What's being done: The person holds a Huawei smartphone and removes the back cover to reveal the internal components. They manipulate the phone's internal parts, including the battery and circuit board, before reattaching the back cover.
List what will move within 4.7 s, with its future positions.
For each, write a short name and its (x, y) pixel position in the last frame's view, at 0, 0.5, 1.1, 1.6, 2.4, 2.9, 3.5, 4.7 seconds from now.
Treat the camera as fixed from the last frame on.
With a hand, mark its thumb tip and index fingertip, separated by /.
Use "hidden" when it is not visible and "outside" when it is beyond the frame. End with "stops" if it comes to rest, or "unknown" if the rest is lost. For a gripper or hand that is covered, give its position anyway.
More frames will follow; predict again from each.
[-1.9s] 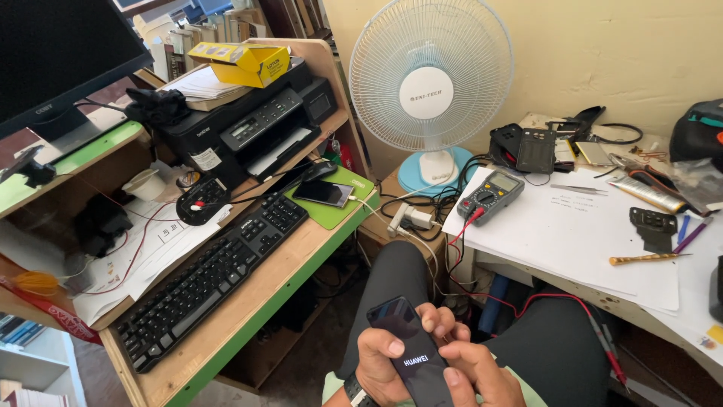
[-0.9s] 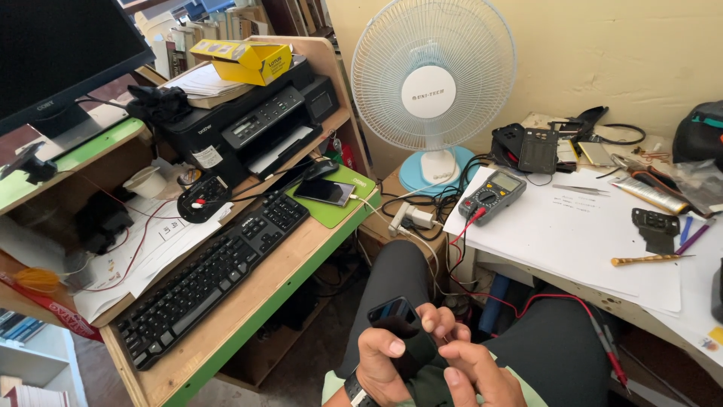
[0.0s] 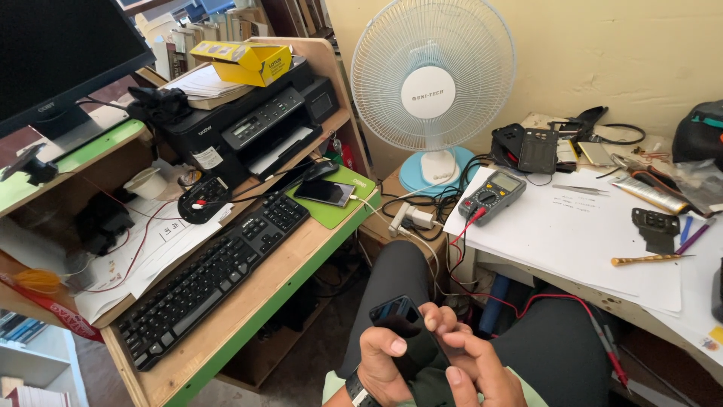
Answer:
black Huawei smartphone: (417, 358) (417, 358) (417, 358) (417, 358) (417, 359) (417, 359) (417, 360) (438, 314)
left hand: (403, 340)/(425, 324) (404, 340)/(427, 324) (403, 340)/(427, 324) (401, 341)/(427, 323) (401, 343)/(425, 325) (400, 344)/(425, 325) (403, 347)/(425, 329) (398, 284)/(443, 273)
right hand: (452, 362)/(449, 336) (453, 363)/(448, 335) (453, 367)/(448, 337) (453, 365)/(447, 336) (452, 367)/(447, 338) (452, 368)/(447, 338) (453, 370)/(449, 339) (476, 341)/(468, 318)

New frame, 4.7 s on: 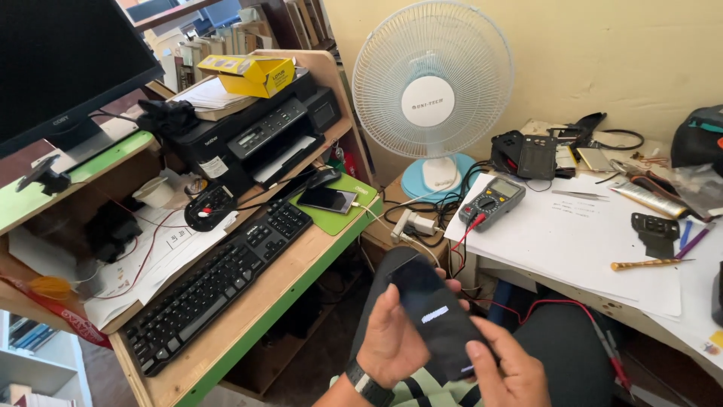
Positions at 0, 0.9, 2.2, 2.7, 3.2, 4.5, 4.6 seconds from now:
black Huawei smartphone: (437, 318) (435, 341) (418, 325) (410, 324) (413, 327) (446, 351) (451, 345)
left hand: (397, 287)/(441, 276) (419, 307)/(474, 316) (392, 293)/(452, 290) (384, 293)/(439, 290) (386, 298)/(447, 292) (444, 339)/(477, 318) (473, 352)/(445, 296)
right hand: (475, 344)/(467, 321) (479, 332)/(472, 326) (490, 332)/(485, 325) (435, 385)/(434, 379) (435, 383)/(435, 379) (472, 340)/(470, 333) (476, 337)/(474, 331)

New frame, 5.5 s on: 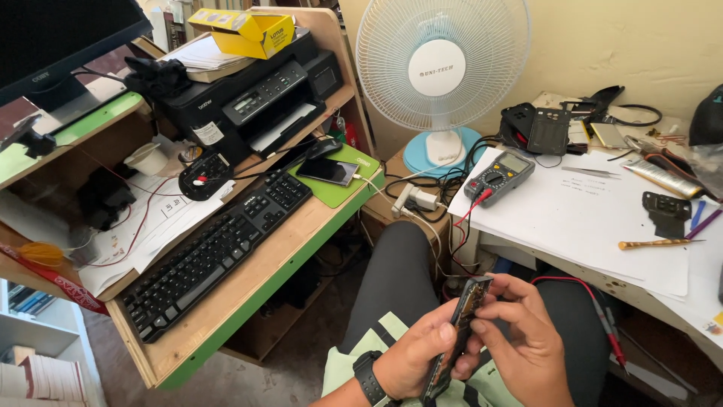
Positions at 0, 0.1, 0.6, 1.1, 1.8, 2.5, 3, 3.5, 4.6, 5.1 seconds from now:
black Huawei smartphone: (456, 338) (456, 338) (457, 343) (483, 351) (496, 365) (482, 350) (481, 348) (480, 348) (453, 317) (448, 317)
left hand: (452, 321)/(495, 301) (452, 322)/(495, 298) (460, 332)/(491, 300) (484, 369)/(499, 295) (488, 387)/(505, 302) (478, 375)/(498, 303) (472, 369)/(490, 303) (472, 368)/(494, 300) (489, 331)/(455, 268) (481, 329)/(441, 269)
right hand: (479, 323)/(478, 317) (478, 322)/(477, 317) (478, 326)/(479, 319) (505, 350)/(508, 341) (546, 348)/(530, 314) (490, 355)/(507, 344) (486, 345)/(493, 341) (489, 349)/(491, 341) (498, 315)/(497, 306) (481, 324)/(477, 323)

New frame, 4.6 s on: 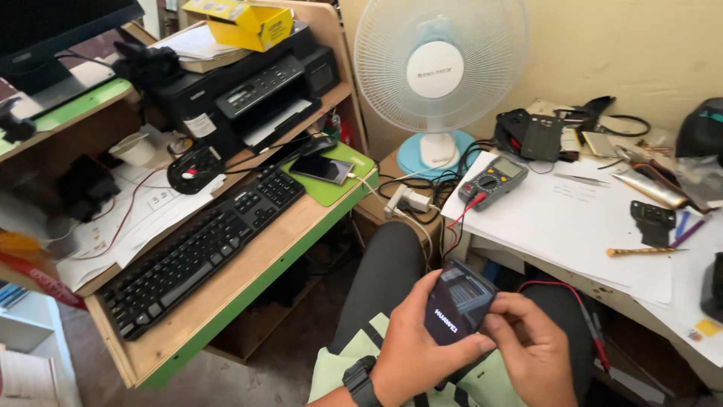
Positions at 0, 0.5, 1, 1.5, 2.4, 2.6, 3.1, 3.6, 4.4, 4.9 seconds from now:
black Huawei smartphone: (447, 320) (442, 319) (441, 318) (440, 319) (442, 319) (442, 320) (413, 305) (430, 319) (450, 338) (450, 339)
left hand: (486, 335)/(451, 271) (477, 333)/(436, 271) (474, 330)/(439, 272) (475, 332)/(438, 272) (472, 330)/(431, 269) (471, 328)/(438, 272) (399, 270)/(447, 280) (417, 287)/(474, 300) (454, 319)/(472, 328) (459, 323)/(472, 331)
right hand: (491, 319)/(490, 309) (473, 328)/(470, 326) (471, 330)/(466, 333) (471, 330)/(470, 338) (470, 331)/(470, 340) (471, 333)/(465, 336) (431, 360)/(429, 348) (470, 323)/(466, 314) (473, 327)/(476, 322) (474, 328)/(479, 326)

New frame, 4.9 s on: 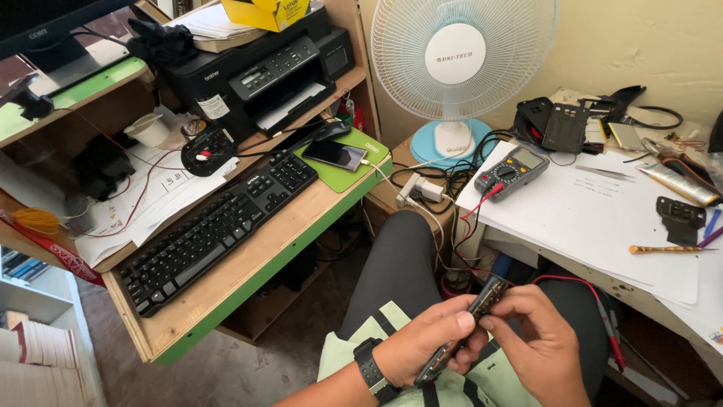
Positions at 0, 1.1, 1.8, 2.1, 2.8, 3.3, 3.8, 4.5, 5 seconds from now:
black Huawei smartphone: (462, 329) (455, 319) (475, 335) stops
left hand: (473, 313)/(486, 322) (447, 288)/(498, 297) (470, 322)/(482, 303) (470, 319)/(485, 300) (469, 320)/(483, 308) (471, 316)/(485, 301) (471, 318)/(487, 303) (471, 317)/(483, 310) (474, 315)/(490, 297)
right hand: (487, 319)/(493, 317) (522, 303)/(528, 285) (504, 312)/(507, 277) (499, 320)/(507, 278) (496, 322)/(506, 279) (495, 323)/(507, 280) (495, 321)/(507, 281) (493, 317)/(504, 280) (503, 319)/(506, 281)

